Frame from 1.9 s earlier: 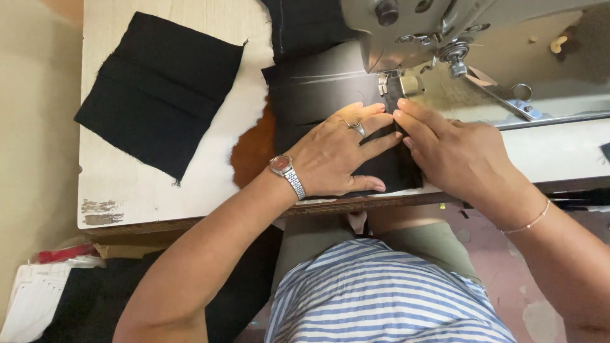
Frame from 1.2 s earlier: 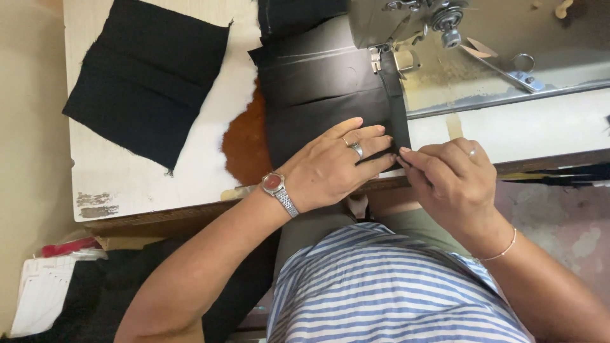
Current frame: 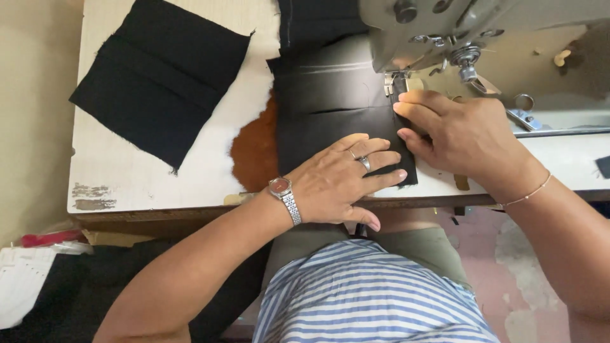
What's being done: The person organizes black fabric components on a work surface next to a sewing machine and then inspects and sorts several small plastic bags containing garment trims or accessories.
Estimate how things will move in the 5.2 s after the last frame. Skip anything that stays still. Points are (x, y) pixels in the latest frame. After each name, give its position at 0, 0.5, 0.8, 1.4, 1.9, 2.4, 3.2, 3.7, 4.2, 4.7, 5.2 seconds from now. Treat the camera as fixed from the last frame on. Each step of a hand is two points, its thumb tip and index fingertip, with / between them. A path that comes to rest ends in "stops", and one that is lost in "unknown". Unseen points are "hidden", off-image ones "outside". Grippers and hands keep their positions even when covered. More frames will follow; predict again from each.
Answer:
black fabric square: (162, 81) (162, 81) (162, 81) (162, 81) (162, 81) (168, 89) (215, 149) (270, 126) (276, 144) (282, 154) (286, 144)
black fabric square: (338, 112) (327, 76) (324, 57) (319, 35) (309, 59) stops
black fabric square: (316, 19) (316, 19) outside outside outside outside hidden hidden hidden hidden hidden
left hand: (378, 226)/(401, 176) (376, 192)/(399, 138) (374, 171)/(396, 118) (375, 129)/(373, 92) outside (215, 130)/(180, 89) (119, 319)/(126, 275) (280, 175)/(249, 125) (290, 215)/(289, 190) (305, 213)/(310, 206) (303, 193)/(282, 205)
right hand: (400, 128)/(402, 108) (407, 117)/(401, 102) (410, 116)/(405, 114) (409, 119)/(418, 117) (501, 116)/(498, 89) unknown

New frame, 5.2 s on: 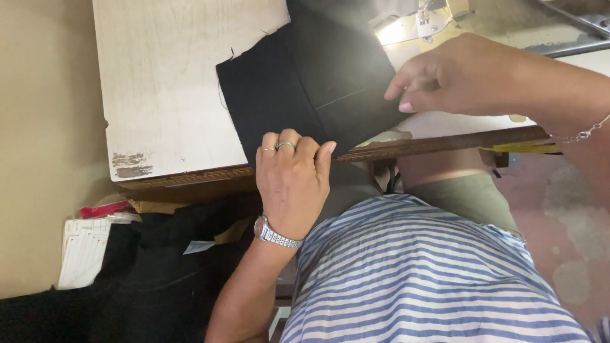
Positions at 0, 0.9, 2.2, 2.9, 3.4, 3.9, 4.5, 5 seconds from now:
black fabric square: (310, 95) (309, 106) (369, 109) (371, 112) (374, 112) (373, 107) (373, 87) (374, 91)
left hand: (332, 143)/(312, 158) (345, 152)/(392, 128) (440, 98)/(429, 36) (440, 100)/(430, 35) (442, 98)/(431, 30) (442, 90)/(432, 22) (431, 113)/(437, 117) (453, 101)/(465, 93)
right hand: (407, 105)/(391, 102) (413, 108)/(420, 85) (464, 21)/outside (451, 28)/outside (435, 48)/(440, 16) (446, 31)/(437, 8) (433, 175)/(455, 129) (443, 163)/(452, 163)

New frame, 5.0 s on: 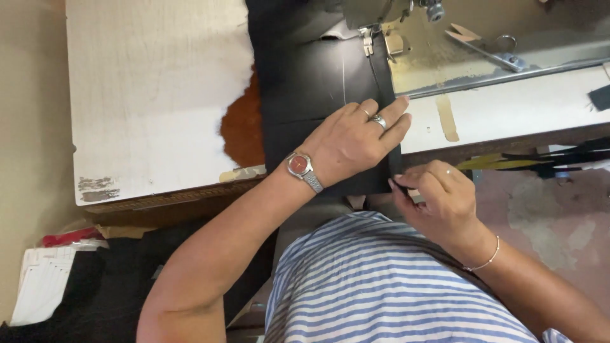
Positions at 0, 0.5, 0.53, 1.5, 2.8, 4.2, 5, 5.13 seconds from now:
black fabric square: (329, 116) (323, 117) (323, 119) (326, 114) (321, 78) (315, 81) (301, 23) (298, 20)
left hand: (391, 125)/(401, 117) (384, 117)/(378, 124) (385, 117)/(379, 124) (375, 139)/(380, 107) (367, 146)/(376, 129) (366, 174)/(380, 131) (360, 129)/(373, 83) (358, 122)/(371, 79)
right hand: (392, 179)/(398, 178) (389, 179)/(396, 181) (387, 181)/(394, 181) (383, 103)/(397, 80) (397, 159)/(392, 147) (378, 94)/(377, 69) (379, 96)/(391, 84) (377, 97)/(389, 82)

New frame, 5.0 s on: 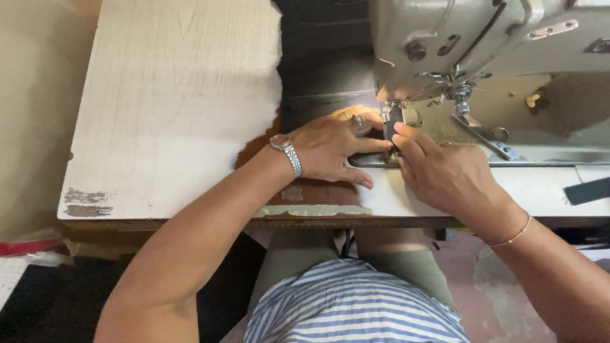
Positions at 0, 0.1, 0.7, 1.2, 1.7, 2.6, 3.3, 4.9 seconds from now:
black fabric square: (335, 86) (333, 82) (332, 60) (330, 50) (317, 37) (298, 29) (250, 79) (291, 284)
black fabric square: (326, 14) (326, 14) (324, 8) (325, 1) outside outside (240, 29) (252, 199)
black fabric square: hidden hidden hidden hidden hidden hidden (202, 9) (212, 103)
metal scissors: (486, 138) (486, 138) (486, 138) (486, 138) (486, 138) (375, 59) (469, 154) (469, 154)
left hand: (375, 189)/(390, 149) (374, 181)/(388, 144) (380, 141)/(388, 90) (380, 123)/(381, 98) (369, 60)/(374, 32) (351, 34)/(351, 14) (317, 101)/(314, 68) (335, 290)/(345, 278)
right hand: (395, 161)/(406, 153) (393, 162)/(405, 151) (436, 175)/(433, 154) unknown

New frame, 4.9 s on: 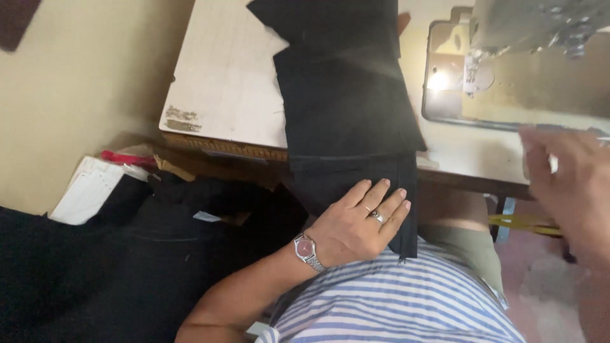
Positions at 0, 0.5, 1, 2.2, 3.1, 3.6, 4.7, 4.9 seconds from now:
black fabric square: (353, 205) (344, 163) (358, 175) (384, 171) (385, 157) (377, 186) (357, 204) (356, 204)
black fabric square: (343, 103) (334, 82) (337, 95) (346, 79) (375, 43) (376, 46) (368, 61) (368, 63)
black fabric square: (315, 19) (310, 27) (309, 36) hidden outside (300, 11) stops
metal scissors: (558, 131) (558, 131) (517, 139) (425, 145) (450, 169) (449, 251) (435, 123) (430, 117)
left hand: (396, 215)/(407, 208) (387, 161)/(394, 115) (407, 189)/(411, 99) (413, 164)/(398, 96) (429, 89)/(419, 82) (412, 119)/(389, 114) (416, 153)/(414, 72) (416, 152)/(413, 73)

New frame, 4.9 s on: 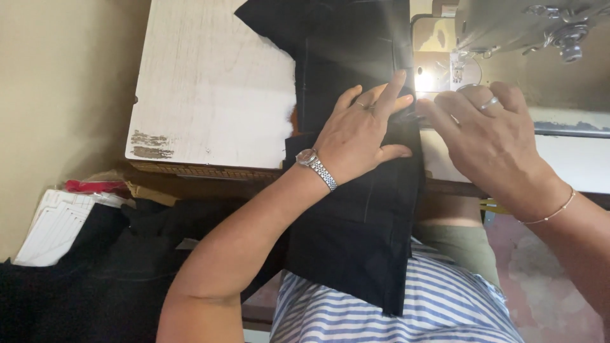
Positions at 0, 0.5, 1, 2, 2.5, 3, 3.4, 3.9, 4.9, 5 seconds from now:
black fabric square: (353, 219) (351, 219) (349, 220) (222, 61) (234, 41) stops
black fabric square: (353, 65) (352, 64) (354, 66) (368, 214) (372, 224) (374, 192) (374, 197) (382, 201) (364, 218) (366, 222)
black fabric square: (274, 19) (274, 19) (274, 19) (365, 84) (371, 78) (362, 73) (358, 70) (364, 108) stops
metal scissors: (419, 114) (408, 114) (429, 121) (421, 279) (429, 282) (435, 139) (413, 136) (500, 131) (435, 183) (417, 192)
left hand: (410, 157)/(403, 75) (410, 158)/(403, 76) (417, 145)/(380, 156) outside (418, 187)/(410, 122) (419, 172)/(415, 103) (420, 173)/(413, 95) (424, 179)/(383, 182) (381, 236)/(354, 201) (385, 238)/(356, 205)
right hand: (467, 103)/(426, 105) (449, 105)/(429, 120) (434, 117)/(429, 104) (419, 268)/(408, 250) (423, 259)/(415, 247) (476, 136)/(438, 127) (448, 126)/(430, 136) (491, 150)/(500, 124) (435, 176)/(432, 167) (421, 188)/(420, 177)

